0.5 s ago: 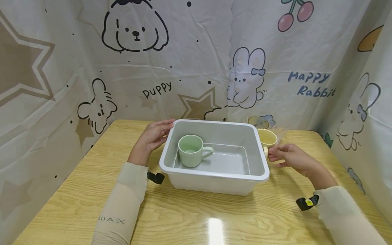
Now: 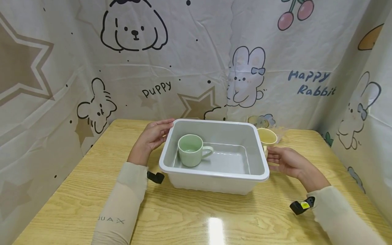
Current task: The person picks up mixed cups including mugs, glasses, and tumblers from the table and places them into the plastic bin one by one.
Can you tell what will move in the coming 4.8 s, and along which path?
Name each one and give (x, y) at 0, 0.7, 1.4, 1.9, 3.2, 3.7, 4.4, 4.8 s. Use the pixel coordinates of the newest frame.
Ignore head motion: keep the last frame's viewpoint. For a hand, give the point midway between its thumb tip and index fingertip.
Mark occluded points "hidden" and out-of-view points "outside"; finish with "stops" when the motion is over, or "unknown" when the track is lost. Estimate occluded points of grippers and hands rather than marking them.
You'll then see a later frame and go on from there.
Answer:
yellow mug: (267, 140) (269, 143) (272, 145) (278, 142) (283, 115) (274, 108) (246, 115) (231, 121)
right hand: (263, 149) (269, 148) (276, 149) (285, 146) (297, 119) (287, 112) (263, 117) (248, 121)

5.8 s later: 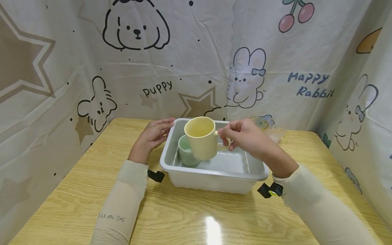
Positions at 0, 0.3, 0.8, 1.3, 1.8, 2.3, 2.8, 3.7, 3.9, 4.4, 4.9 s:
yellow mug: (202, 138) (196, 143) (189, 150) (188, 152) (187, 156) (186, 159) (184, 160) (184, 161) (185, 160) (189, 161) (190, 161)
right hand: (221, 136) (214, 140) (208, 147) (206, 150) (203, 156) (203, 158) (204, 160) (203, 164) (204, 165) (205, 163) (205, 161)

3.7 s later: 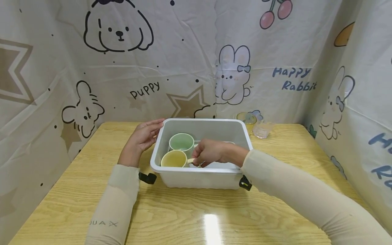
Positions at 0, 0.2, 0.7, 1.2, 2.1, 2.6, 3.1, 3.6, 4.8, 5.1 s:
right hand: (193, 163) (194, 163) (195, 162) (195, 159) (199, 147) (208, 143) (216, 134) (222, 128) (246, 118) (250, 118)

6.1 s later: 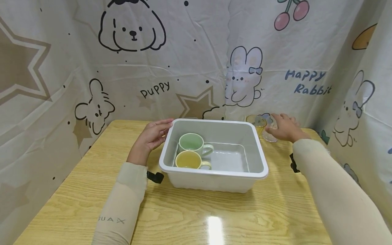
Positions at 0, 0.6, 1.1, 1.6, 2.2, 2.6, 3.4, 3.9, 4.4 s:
clear glass: (271, 133) (270, 132) (271, 134) (273, 136) (276, 137) (278, 138) (279, 135) (279, 128) (279, 121)
right hand: (266, 121) (268, 121) (269, 122) (268, 125) (271, 129) (272, 132) (273, 131) (272, 125) (272, 118)

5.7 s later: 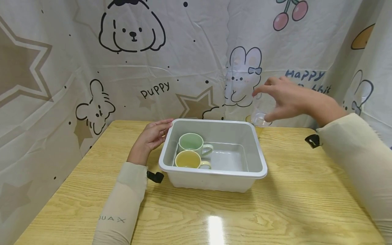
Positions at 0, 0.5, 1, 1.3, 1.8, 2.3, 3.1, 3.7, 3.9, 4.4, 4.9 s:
clear glass: (262, 111) (251, 114) (242, 121) (238, 125) (233, 135) (231, 144) (229, 151) stops
right hand: (255, 107) (245, 110) (237, 118) (233, 122) (229, 132) (227, 141) (225, 148) stops

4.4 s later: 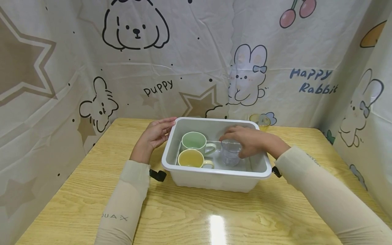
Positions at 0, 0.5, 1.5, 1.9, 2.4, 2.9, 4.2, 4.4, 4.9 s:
right hand: (228, 147) (228, 146) (234, 128) (242, 117) (251, 112) (252, 114) (248, 121) (249, 121) (253, 122)

